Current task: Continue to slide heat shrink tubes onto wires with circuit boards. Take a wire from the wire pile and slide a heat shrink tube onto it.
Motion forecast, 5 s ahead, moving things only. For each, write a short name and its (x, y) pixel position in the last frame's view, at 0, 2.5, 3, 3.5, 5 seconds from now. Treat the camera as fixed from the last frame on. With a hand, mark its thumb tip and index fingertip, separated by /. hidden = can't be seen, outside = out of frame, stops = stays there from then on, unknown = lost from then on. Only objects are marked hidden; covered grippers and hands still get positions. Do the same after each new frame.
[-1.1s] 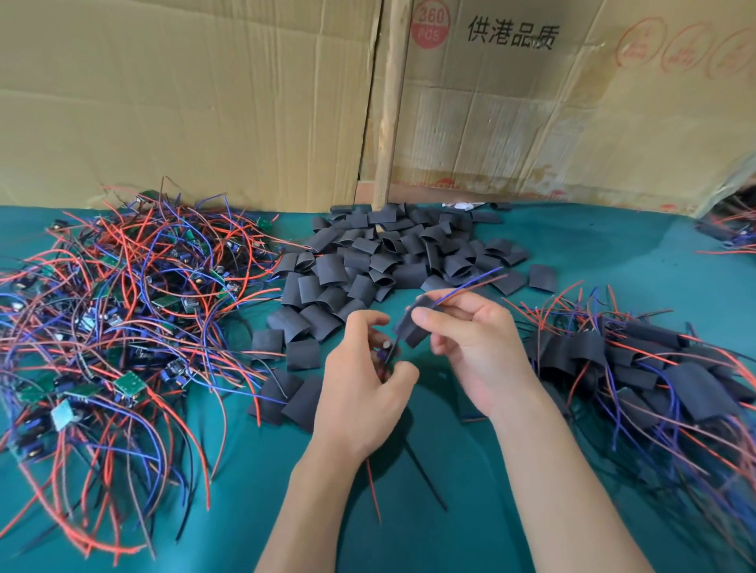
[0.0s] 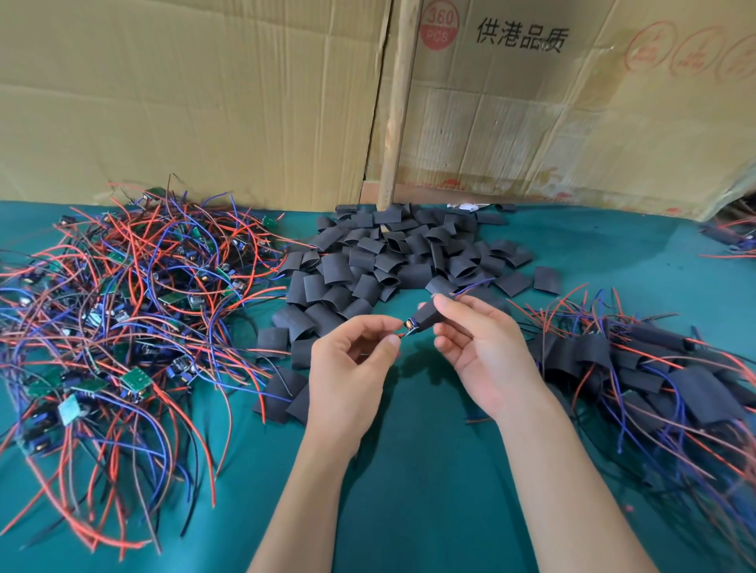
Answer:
black heat shrink tube: (426, 315) (576, 345) stops
circuit board with wires: hidden hidden (200, 301) (305, 311) (379, 342)
left hand: (394, 339)/(403, 329) (406, 354)/(417, 358) unknown
right hand: (433, 301)/(439, 300) (217, 327)/(216, 325) (208, 296)/(228, 307) (398, 347)/(401, 355) (424, 337)/(432, 312)

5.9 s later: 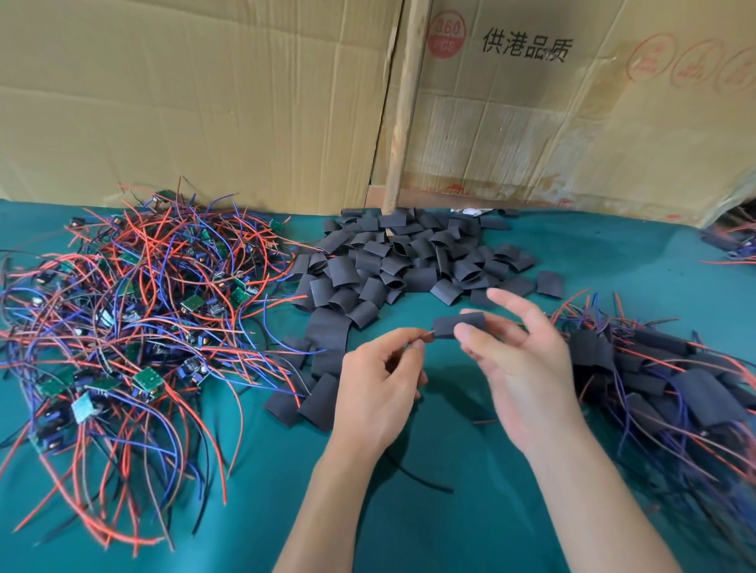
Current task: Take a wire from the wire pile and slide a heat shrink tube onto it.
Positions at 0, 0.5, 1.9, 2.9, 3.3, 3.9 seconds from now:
circuit board with wires: (399, 357) (396, 361) (433, 334) (433, 340) (430, 337) (423, 338)
black heat shrink tube: (458, 324) (466, 327) (503, 309) (461, 329) (456, 332) (444, 335)
left hand: (411, 342)/(434, 346) (411, 366)/(428, 328) (424, 345)/(435, 342) (421, 349)/(414, 337) (419, 347)/(412, 339) (415, 348)/(410, 341)
right hand: (458, 335)/(485, 294) (471, 334)/(478, 304) (511, 309)/(510, 303) (471, 325)/(469, 314) (470, 324)/(476, 315) (461, 330)/(464, 320)

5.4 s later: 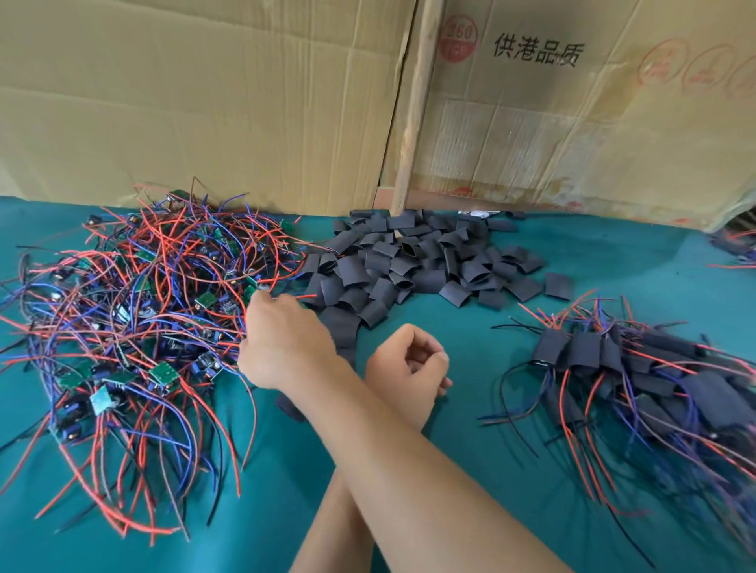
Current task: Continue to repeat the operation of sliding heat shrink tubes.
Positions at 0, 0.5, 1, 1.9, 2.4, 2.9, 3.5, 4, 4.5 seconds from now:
circuit board with wires: hidden (252, 320) (337, 338) (398, 319) (308, 308) (319, 384) (344, 440) (340, 395) (343, 390)
black heat shrink tube: hidden hidden hidden hidden hidden (385, 381) (397, 376) (396, 379) (389, 364)
right hand: (248, 343)/(261, 317) (271, 299)/(257, 307) (394, 297)/(387, 292) (381, 411)/(389, 382) (318, 452)/(310, 388) (362, 386)/(372, 383) (363, 383)/(359, 363) (374, 378)/(360, 369) (362, 355)/(357, 319)

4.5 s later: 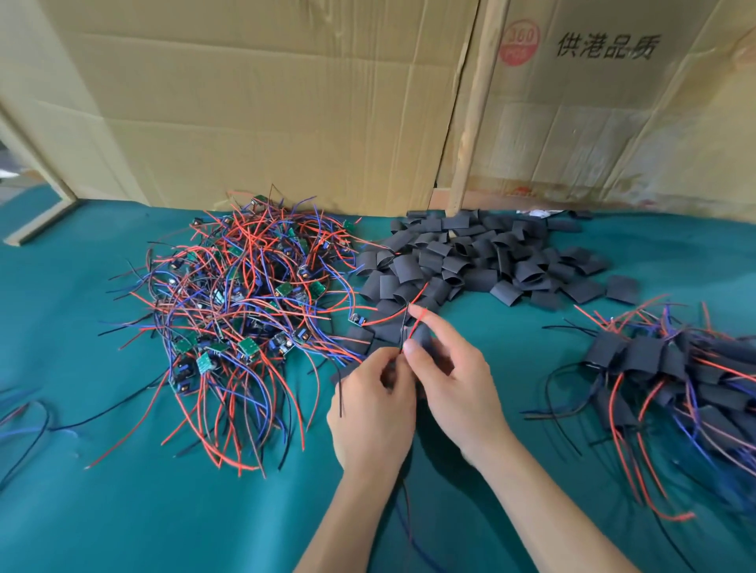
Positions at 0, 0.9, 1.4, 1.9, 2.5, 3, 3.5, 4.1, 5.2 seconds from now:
circuit board with wires: (392, 372) (393, 380) (400, 384) (401, 383) (401, 386) (397, 386) (441, 408) (419, 367) (410, 378)
black heat shrink tube: (435, 352) (462, 333) (464, 316) (465, 320) (445, 338) (439, 351) (491, 322) (436, 344) (416, 356)
left hand: (402, 350)/(402, 362) (407, 366)/(408, 366) (417, 372)/(420, 364) (417, 372)/(410, 372) (421, 373)/(420, 367) (416, 378)/(417, 372) (466, 411)/(449, 373) (432, 370)/(423, 349) (407, 376)/(416, 369)
right hand: (410, 342)/(407, 310) (467, 328)/(457, 298) (472, 310)/(483, 303) (473, 316)/(485, 310) (454, 330)/(461, 326) (442, 346)/(447, 333) (497, 319)/(507, 314) (442, 338)/(448, 322) (428, 357)/(421, 338)

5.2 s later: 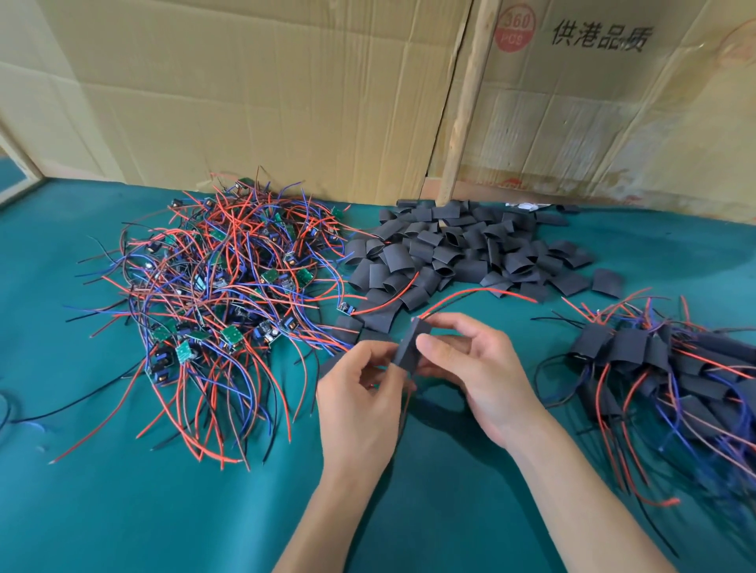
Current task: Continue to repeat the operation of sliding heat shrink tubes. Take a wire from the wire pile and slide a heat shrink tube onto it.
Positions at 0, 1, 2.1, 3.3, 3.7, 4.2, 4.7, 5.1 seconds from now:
black heat shrink tube: (411, 345) (596, 353) stops
black heat shrink tube: hidden (373, 343) (346, 388) hidden hidden (457, 349) (430, 353) (453, 340)
circuit board with wires: hidden hidden (308, 342) (366, 385) (382, 378) (437, 329) (402, 342) (405, 362)
left hand: (398, 366)/(407, 359) (299, 341)/(305, 312) (328, 350)/(318, 327) (392, 422)/(415, 413) (408, 439)/(421, 420) (330, 352)/(320, 322) (385, 303)/(403, 313) (421, 358)/(415, 339)
right hand: (421, 347)/(413, 327) (346, 357)/(374, 326) (328, 397)/(351, 389) (336, 354)/(339, 374) (351, 368)/(357, 368) (422, 312)/(412, 305) (388, 326)/(396, 315) (442, 320)/(420, 319)

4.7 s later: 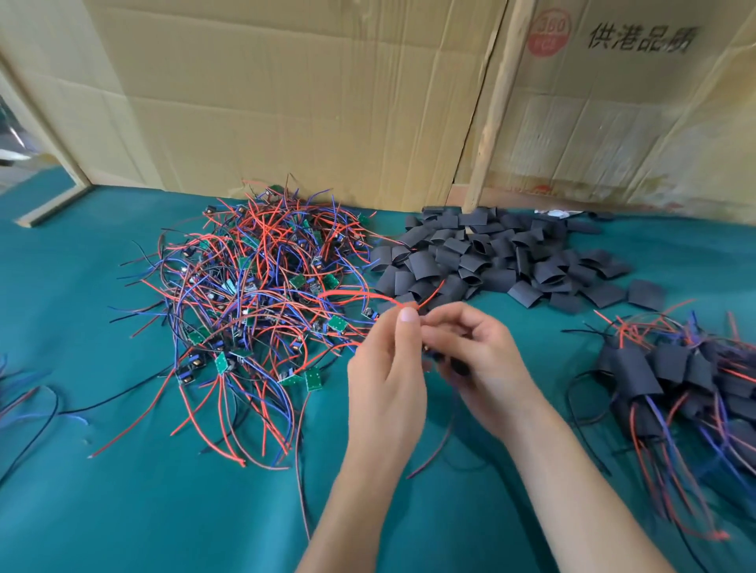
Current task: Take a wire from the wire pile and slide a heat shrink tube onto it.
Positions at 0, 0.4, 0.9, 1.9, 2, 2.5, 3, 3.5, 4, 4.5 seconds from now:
black heat shrink tube: (458, 364) (481, 351) (492, 348) (512, 342) (518, 336) (470, 351) (463, 362) (453, 355) (511, 303) (508, 308)
circuit board with wires: (430, 352) (431, 372) (419, 357) (443, 372) (445, 373) (436, 371) (437, 383) (433, 378) (454, 383) (461, 387)
left hand: (414, 313)/(431, 322) (448, 368)/(442, 349) (440, 356)/(436, 353) (451, 359)/(460, 343) (452, 362)/(462, 346) (445, 354)/(446, 372) (470, 375)/(451, 382) (455, 367)/(436, 390) (467, 367)/(453, 394) (472, 369)/(465, 386)
right hand: (415, 336)/(423, 325) (470, 331)/(447, 329) (411, 329)/(397, 309) (495, 293)/(480, 308) (515, 287)/(487, 293) (450, 332)/(441, 306) (456, 298)/(421, 307) (442, 366)/(436, 349) (520, 288)/(517, 283) (504, 292)/(512, 278)

